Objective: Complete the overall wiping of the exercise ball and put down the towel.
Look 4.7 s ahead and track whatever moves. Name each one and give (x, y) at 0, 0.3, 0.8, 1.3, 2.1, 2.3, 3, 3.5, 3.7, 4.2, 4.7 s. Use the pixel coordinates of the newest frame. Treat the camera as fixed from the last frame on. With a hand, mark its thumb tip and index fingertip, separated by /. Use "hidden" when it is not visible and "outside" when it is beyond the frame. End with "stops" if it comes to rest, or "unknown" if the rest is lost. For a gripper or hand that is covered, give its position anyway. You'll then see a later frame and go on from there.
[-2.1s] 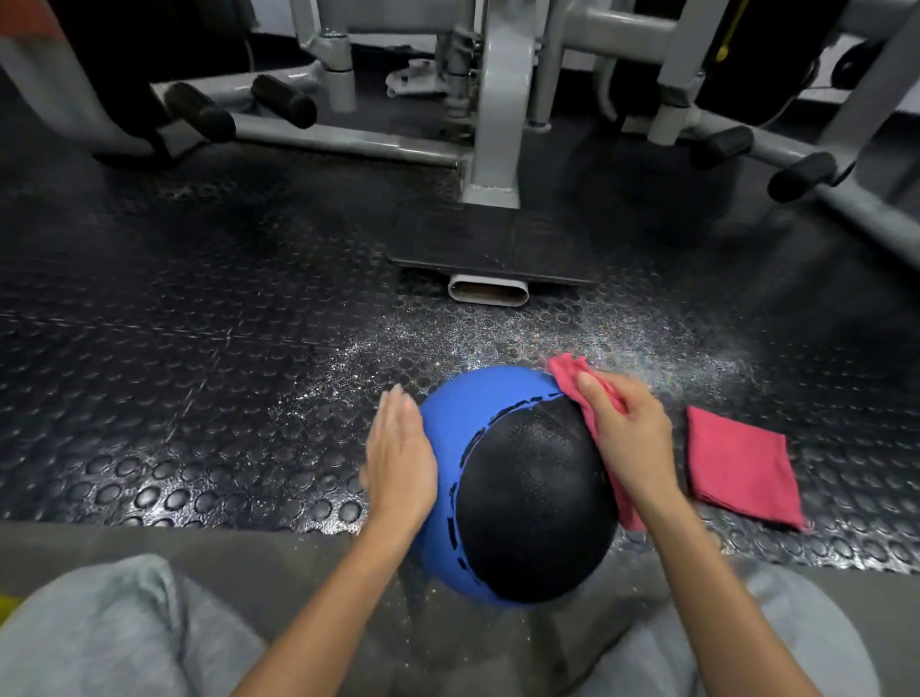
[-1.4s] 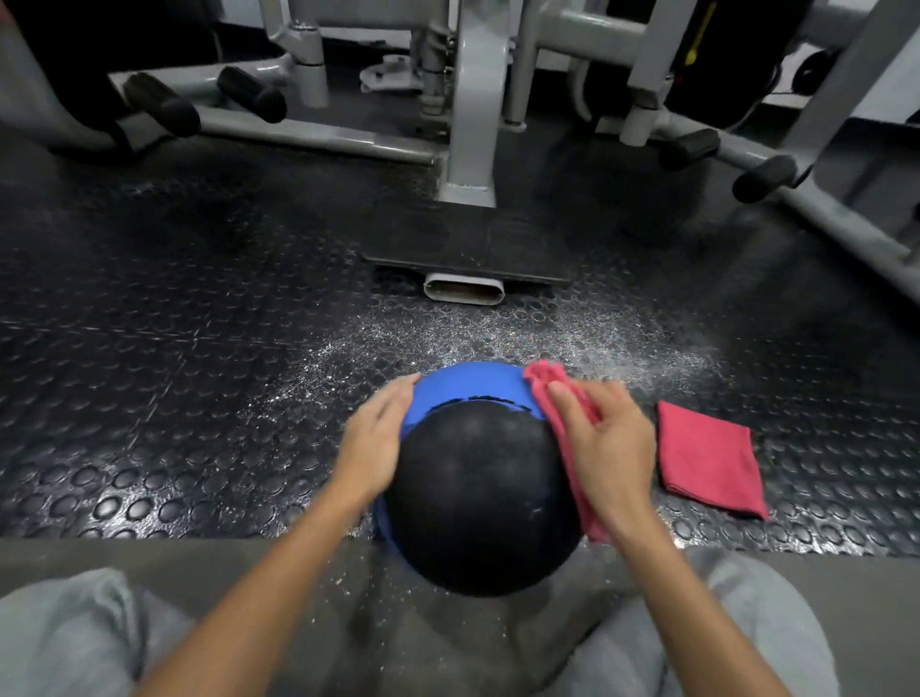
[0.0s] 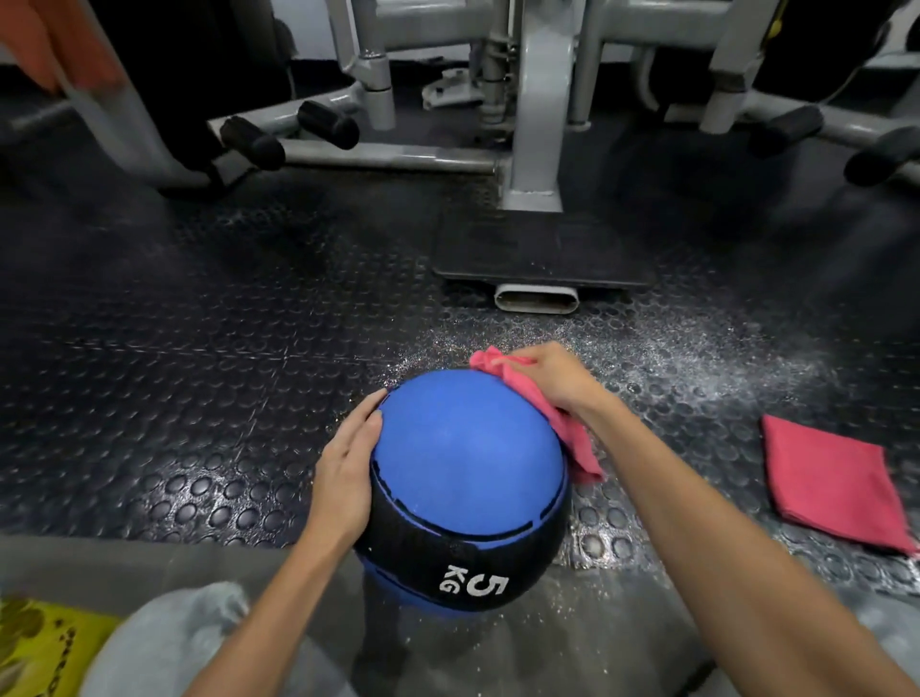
blue and black medicine ball: (463, 489) (463, 497) (466, 491) (454, 472) (495, 418) (504, 402) (496, 398) (493, 387) (498, 365) (494, 344) (455, 382)
crumpled pink towel: (543, 401) (469, 398) (481, 436) (492, 458) (560, 366) (510, 406) (585, 386) (519, 374) (511, 324) (504, 404) (589, 387)
left hand: (384, 413)/(394, 386) (379, 417)/(401, 402) (400, 404)/(416, 381) (382, 387)/(415, 384) (435, 343)/(406, 322) (450, 323)/(455, 307) (436, 339)/(436, 318) (460, 325)/(447, 302) (463, 285)/(450, 279) (461, 254)/(449, 273) (366, 369)/(354, 351)
right hand: (490, 360)/(487, 364) (354, 414)/(360, 393) (410, 451)/(410, 441) (460, 452)/(466, 438) (547, 325)/(545, 316) (476, 412)/(474, 404) (547, 315)/(553, 303) (501, 287)/(506, 281) (479, 289)/(497, 264) (494, 400)/(493, 390) (650, 312)/(593, 323)

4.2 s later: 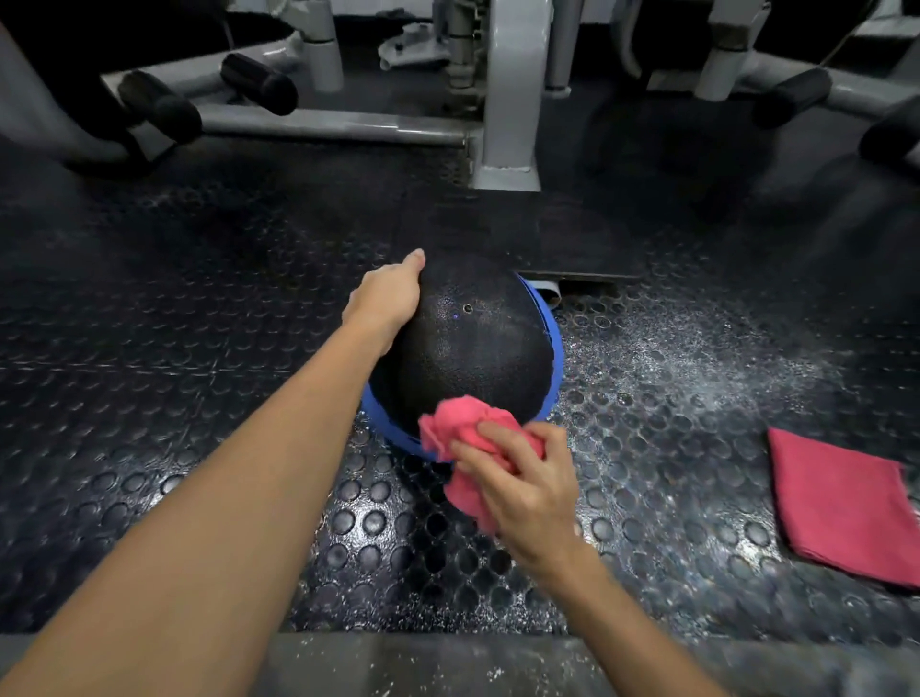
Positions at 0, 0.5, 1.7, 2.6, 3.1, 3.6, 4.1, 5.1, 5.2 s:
blue and black medicine ball: (463, 358) (411, 419) (447, 534) (511, 622) (522, 587) (520, 599) (482, 568) (496, 504) (487, 485)
crumpled pink towel: (473, 448) (580, 426) (541, 464) (623, 480) (569, 433) (666, 546) (622, 551) (597, 418) (566, 381)
left hand: (418, 249)/(406, 271) (287, 412)/(277, 382) (376, 454)/(359, 407) (390, 586)/(412, 509) (443, 469)/(437, 419) (429, 499)/(431, 429) (413, 433)/(443, 411) (468, 400)/(455, 358) (455, 371)/(453, 341)
right hand: (460, 445)/(459, 429) (659, 332)/(585, 342) (523, 448)/(526, 420) (578, 414)/(579, 412) (540, 435)/(538, 410) (640, 456)/(634, 448) (610, 481)/(609, 451) (577, 386)/(570, 384) (554, 387)/(552, 376)

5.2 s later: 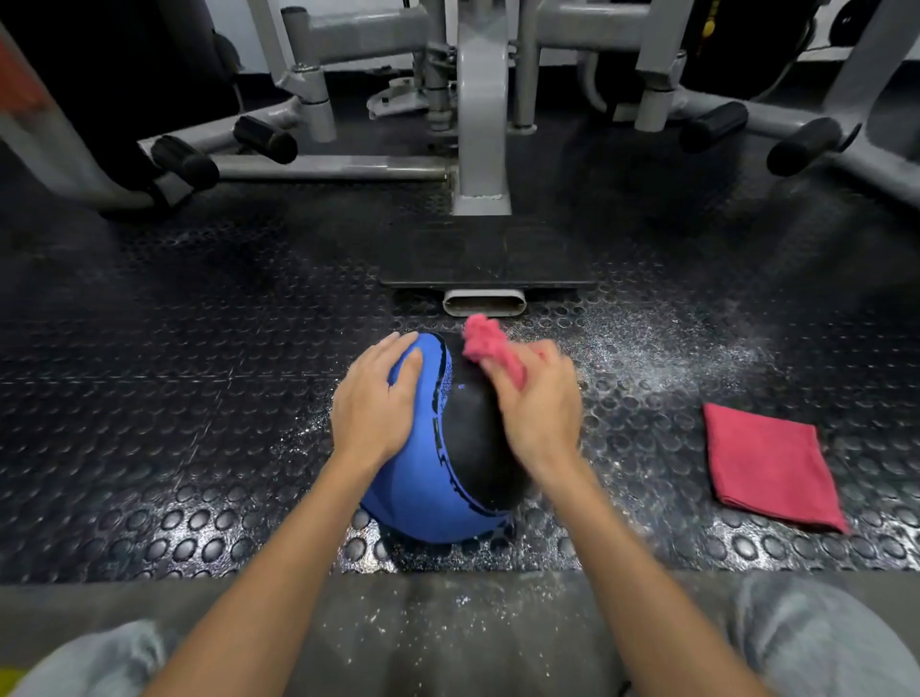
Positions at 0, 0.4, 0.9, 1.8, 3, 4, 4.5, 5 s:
blue and black medicine ball: (444, 437) (428, 430) (420, 426) (438, 414) (470, 372) (482, 391) (493, 388) (491, 385)
crumpled pink towel: (497, 352) (526, 410) (506, 409) (495, 412) (546, 335) (546, 325) (542, 341) (534, 357)
left hand: (415, 349)/(415, 329) (378, 346)/(391, 332) (361, 344)/(375, 334) (392, 331)/(386, 320) (456, 306)/(422, 294) (434, 327)/(426, 314) (437, 318)/(431, 306) (439, 317)/(431, 306)
right hand: (487, 356)/(489, 349) (515, 358)/(515, 364) (509, 390)/(514, 378) (499, 375)/(491, 353) (526, 292)/(521, 288) (533, 304)/(539, 309) (514, 273)/(527, 281) (525, 310)/(533, 304)

